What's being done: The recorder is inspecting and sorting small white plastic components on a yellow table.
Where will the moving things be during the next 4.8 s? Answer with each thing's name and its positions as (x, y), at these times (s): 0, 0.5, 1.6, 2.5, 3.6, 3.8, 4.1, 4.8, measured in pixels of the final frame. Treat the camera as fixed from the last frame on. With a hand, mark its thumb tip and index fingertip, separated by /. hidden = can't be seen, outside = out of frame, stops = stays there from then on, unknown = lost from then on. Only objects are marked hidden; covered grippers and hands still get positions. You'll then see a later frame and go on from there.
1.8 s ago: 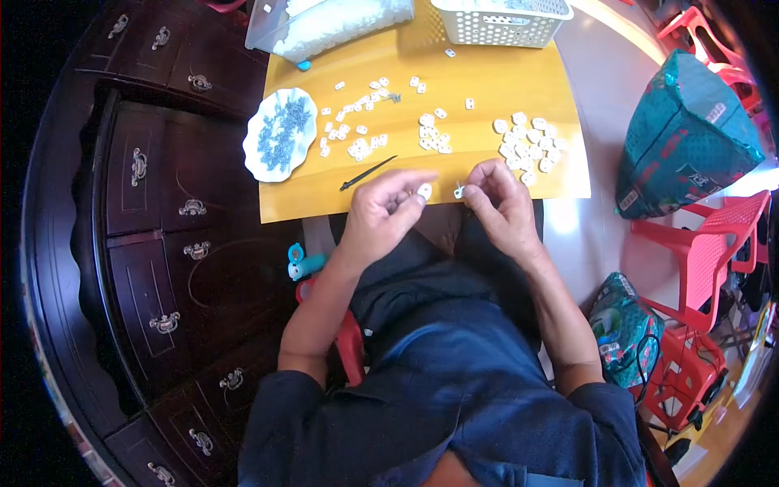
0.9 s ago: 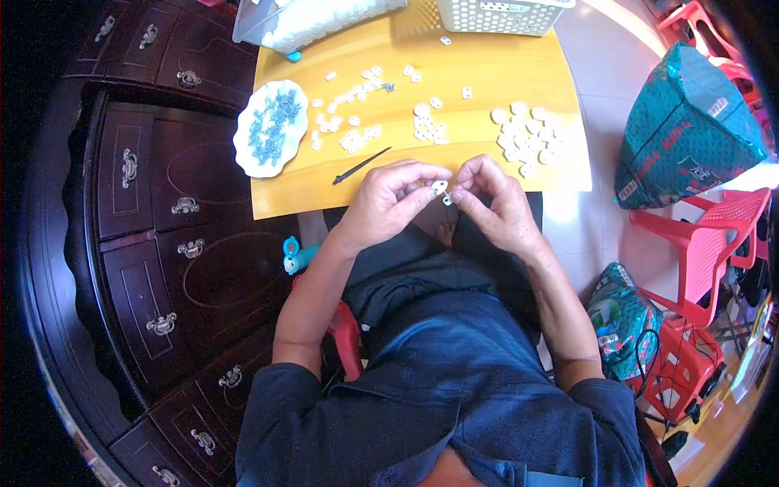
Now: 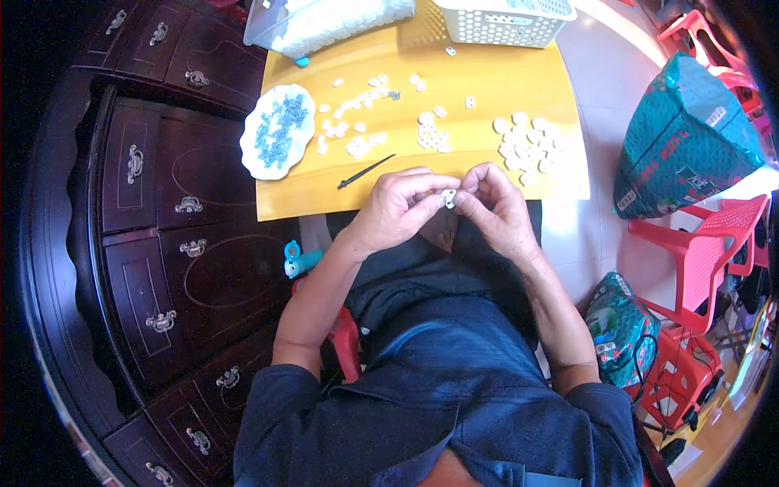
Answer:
white rounded plastic housing: (448, 196) (450, 190) (454, 188) (454, 189) (453, 192) (456, 190) (455, 188) (489, 168)
white rounded plastic housing: (426, 118) (426, 118) (426, 118) (426, 118) (426, 118) (426, 118) (426, 118) (443, 134)
left hand: (442, 200)/(455, 187) (448, 193)/(458, 178) (457, 199)/(457, 172) (455, 200)/(460, 175) (456, 197)/(458, 183) (457, 196)/(458, 184) (459, 196)/(462, 180) (424, 118)/(423, 106)
right hand: (458, 196)/(464, 189) (459, 191)/(466, 185) (465, 185)/(475, 179) (465, 184)/(469, 179) (461, 186)/(465, 181) (463, 185)/(466, 182) (466, 184)/(470, 182) (498, 168)/(503, 166)

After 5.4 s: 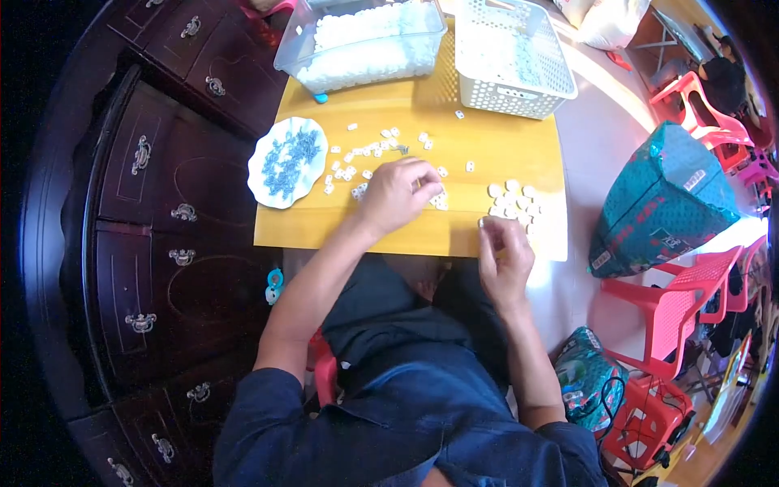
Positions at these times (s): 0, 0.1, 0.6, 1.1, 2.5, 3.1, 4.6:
white rounded plastic housing: (455, 211) (458, 214) (452, 229) (446, 244) (446, 243) (450, 241) (456, 237)
left hand: (438, 189)/(434, 186) (452, 211)/(449, 208) (455, 252)/(458, 244) (410, 190)/(409, 190) (393, 185)/(394, 183) (436, 231)/(436, 228) (430, 217)/(431, 211)
right hand: (482, 231)/(486, 224) (471, 236)/(467, 231) (470, 237)/(464, 242) (453, 243)/(446, 238) (452, 243)/(446, 238) (457, 239)/(450, 236) (466, 240)/(471, 229)

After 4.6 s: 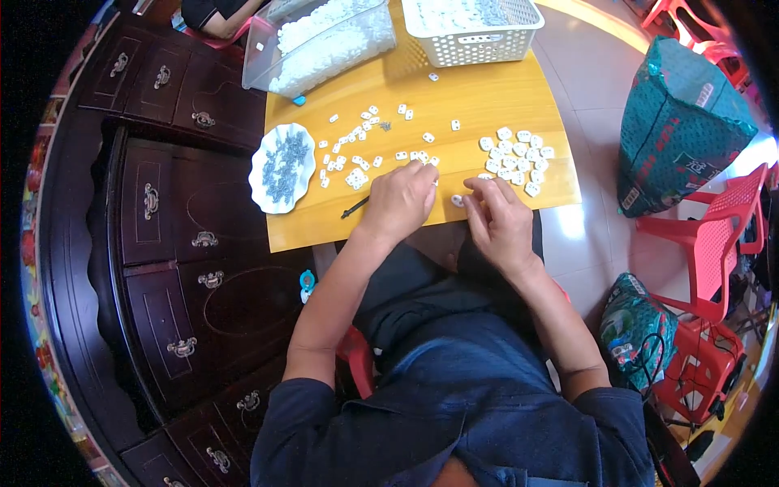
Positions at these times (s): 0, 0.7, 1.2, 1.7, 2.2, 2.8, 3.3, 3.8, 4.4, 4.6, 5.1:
white rounded plastic housing: (458, 200) hidden hidden hidden hidden hidden hidden (457, 200) (448, 183) (444, 180) (450, 185)
small white two-hole insert: hidden (439, 212) (444, 211) (444, 209) (446, 207) (445, 208) (451, 205) (496, 184) (483, 181) (471, 189) (467, 194)
left hand: (430, 185)/(430, 179) (434, 213)/(429, 209) (430, 197)/(429, 183) (431, 200)/(431, 178) (431, 199)/(431, 176) (433, 202)/(433, 179) (440, 198)/(443, 180) (457, 202)/(459, 184) (450, 189)/(448, 181) (445, 187)/(446, 170) (448, 193)/(450, 174)
right hand: (468, 200)/(471, 188) (443, 215)/(440, 209) (453, 205)/(445, 211) (452, 205)/(446, 209) (453, 204)/(448, 210) (452, 205)/(448, 211) (458, 203)/(454, 210) (507, 169)/(501, 177) (491, 178)/(487, 185) (480, 185)/(476, 193) unknown

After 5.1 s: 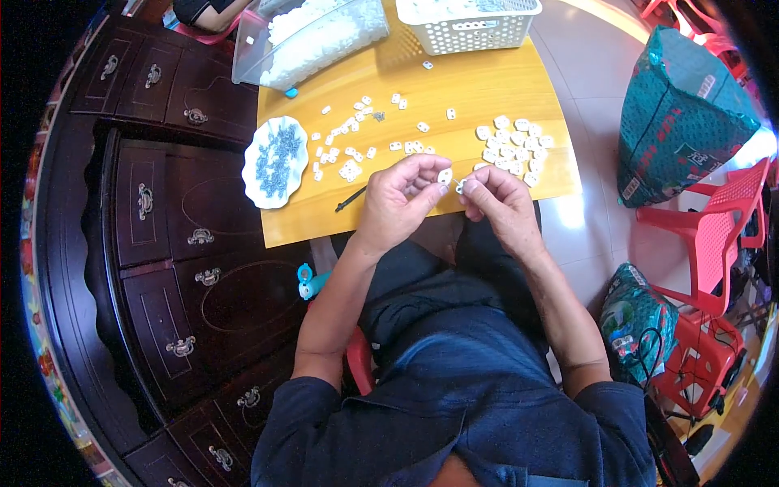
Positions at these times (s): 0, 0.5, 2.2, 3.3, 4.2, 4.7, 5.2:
white rounded plastic housing: (444, 177) (451, 183) (463, 186) (468, 191) hidden hidden hidden
left hand: (443, 185)/(444, 164) (447, 192)/(452, 171) (467, 195)/(470, 172) (468, 197)/(471, 177) (493, 276)/(506, 225) (510, 265)/(524, 215) (522, 261)/(537, 216)

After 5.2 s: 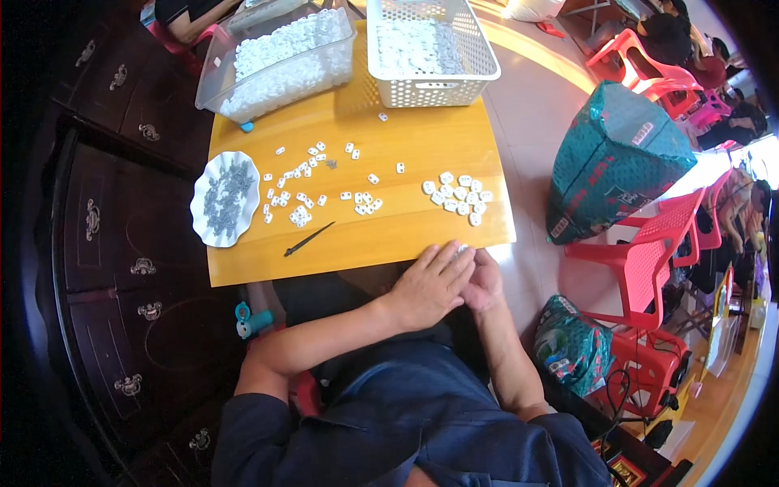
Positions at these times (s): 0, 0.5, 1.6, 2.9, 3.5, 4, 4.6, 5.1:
bunch of white plastic components: (458, 196) (458, 196) (458, 196) (523, 246) hidden hidden (509, 201) (522, 201)
left hand: (460, 302)/(474, 262) (472, 287)/(477, 241) (459, 283)/(467, 239) (481, 216)/(486, 173) (517, 211)/(509, 203) (529, 207)/(505, 199) (531, 196)/(503, 186) (532, 183)/(505, 178)
right hand: (475, 242)/(454, 235) (476, 241)/(457, 232) (464, 244)/(446, 237) (522, 228)/(508, 224) (494, 187)/(480, 178) (497, 183)/(473, 179) (492, 176)/(467, 174) (517, 189)/(507, 184)

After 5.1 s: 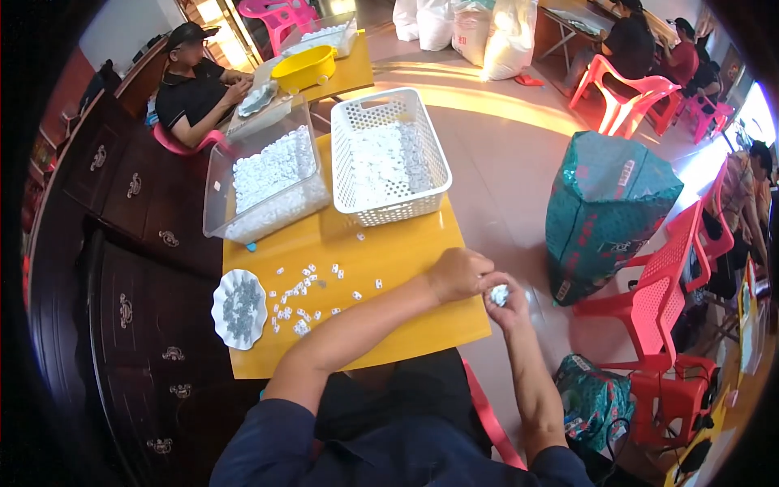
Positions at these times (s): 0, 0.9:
left hand: (503, 278)/(479, 275) (371, 286)/(381, 288)
right hand: (506, 272)/(496, 269) (286, 192)/(288, 177)

